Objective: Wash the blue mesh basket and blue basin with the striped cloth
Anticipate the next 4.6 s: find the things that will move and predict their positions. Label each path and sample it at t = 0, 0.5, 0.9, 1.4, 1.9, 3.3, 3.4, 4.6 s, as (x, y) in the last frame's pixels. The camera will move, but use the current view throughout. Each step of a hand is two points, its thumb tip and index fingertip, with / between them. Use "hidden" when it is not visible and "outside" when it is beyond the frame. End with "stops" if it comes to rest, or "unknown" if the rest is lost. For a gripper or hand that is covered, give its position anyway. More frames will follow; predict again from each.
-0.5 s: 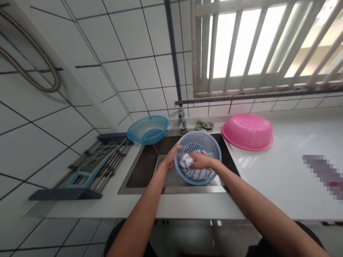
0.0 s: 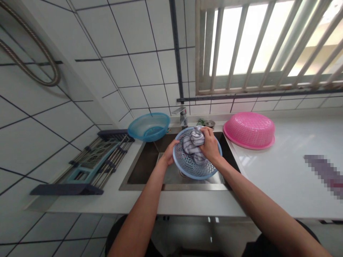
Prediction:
striped cloth: (194, 144) (187, 150) (189, 159) (195, 147) (189, 151) (189, 156) (191, 156) (188, 163)
right hand: (203, 143)/(198, 131) (187, 159)/(187, 148) (192, 167)/(191, 160) (200, 147)/(200, 144) (191, 153)/(188, 150) (189, 162)/(185, 156) (192, 159)/(190, 156) (190, 165)/(190, 164)

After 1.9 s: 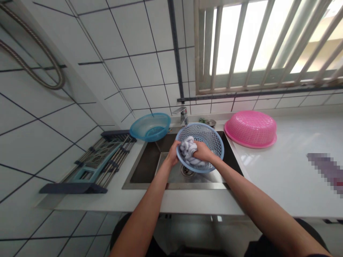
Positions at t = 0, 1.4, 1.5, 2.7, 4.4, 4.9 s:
striped cloth: (190, 151) (190, 156) (192, 156) (189, 162) (193, 141) (206, 132)
right hand: (192, 153)/(189, 149) (189, 161)/(186, 156) (193, 158)/(190, 156) (191, 165)/(191, 163) (197, 142)/(196, 139) (209, 134)/(211, 130)

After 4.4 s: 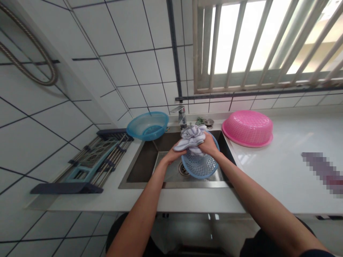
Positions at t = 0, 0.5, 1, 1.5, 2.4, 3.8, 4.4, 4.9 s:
blue mesh basket: hidden (201, 153) (199, 149) (198, 149) (195, 147) (201, 152) (194, 149) (201, 153)
striped cloth: (191, 140) (204, 131) (192, 146) (189, 148) (194, 155) (196, 142) (196, 149) (191, 147)
right hand: (195, 142)/(194, 139) (207, 133)/(209, 129) (192, 143)/(192, 140) (190, 150)/(186, 148) (196, 156)/(196, 153) (199, 142)/(198, 141) (199, 151)/(200, 148) (193, 150)/(190, 145)

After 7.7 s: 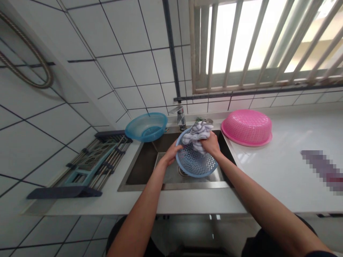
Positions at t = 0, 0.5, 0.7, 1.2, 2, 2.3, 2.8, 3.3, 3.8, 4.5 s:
blue mesh basket: (197, 153) (197, 158) (196, 159) (200, 158) (198, 160) (195, 159) (195, 156) (193, 155) (191, 153) (193, 149)
striped cloth: (197, 135) (194, 140) (188, 149) (193, 144) (195, 146) (190, 146) (199, 141) (199, 140) (192, 145) (196, 142)
left hand: (184, 148)/(186, 139) (185, 153)/(188, 140) (185, 154)/(188, 143) (186, 155)/(191, 141) (188, 157)/(189, 142) (186, 154)/(189, 139) (184, 152)/(184, 139) (182, 151)/(185, 138) (185, 152)/(183, 135) (184, 151)/(179, 134)
right hand: (198, 138)/(196, 134) (196, 145)/(189, 133) (193, 151)/(182, 142) (195, 147)/(188, 136) (198, 145)/(193, 141) (194, 145)/(187, 139) (202, 139)/(200, 137) (203, 138)/(199, 134) (195, 141)/(192, 139) (199, 140)/(195, 137)

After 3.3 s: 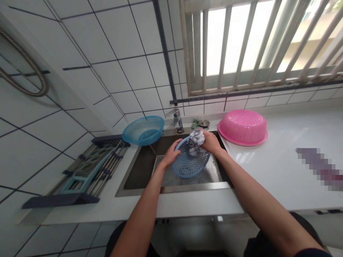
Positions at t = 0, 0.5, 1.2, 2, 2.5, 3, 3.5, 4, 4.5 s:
striped cloth: (196, 141) (190, 147) (194, 143) (193, 144) (199, 141) (186, 148) (196, 142) stops
left hand: (180, 153)/(183, 140) (183, 154)/(181, 137) (182, 153)/(177, 136) (181, 153)/(179, 137) (177, 151)/(179, 137) (183, 152)/(183, 138) (181, 152)/(179, 137) (180, 152)/(184, 140) (177, 141)/(180, 140)
right hand: (200, 140)/(196, 135) (193, 143)/(190, 141) (196, 141)/(193, 139) (196, 141)/(192, 139) (202, 139)/(199, 135) (191, 146)/(187, 143) (199, 140)/(197, 137) (197, 142)/(194, 138) (198, 141)/(197, 135)

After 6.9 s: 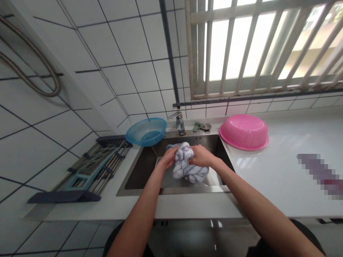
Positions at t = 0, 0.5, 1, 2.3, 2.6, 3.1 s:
striped cloth: (187, 163) (201, 138) (183, 161) (181, 158) (199, 142) (189, 151)
left hand: (180, 145)/(182, 149) (181, 151)/(183, 150) (180, 142)/(179, 151) (181, 145)/(179, 155) stops
right hand: (189, 160)/(188, 156) (205, 136)/(204, 135) (190, 162)/(181, 154) (187, 156)/(183, 150) (198, 141)/(195, 137) (194, 150)/(191, 146)

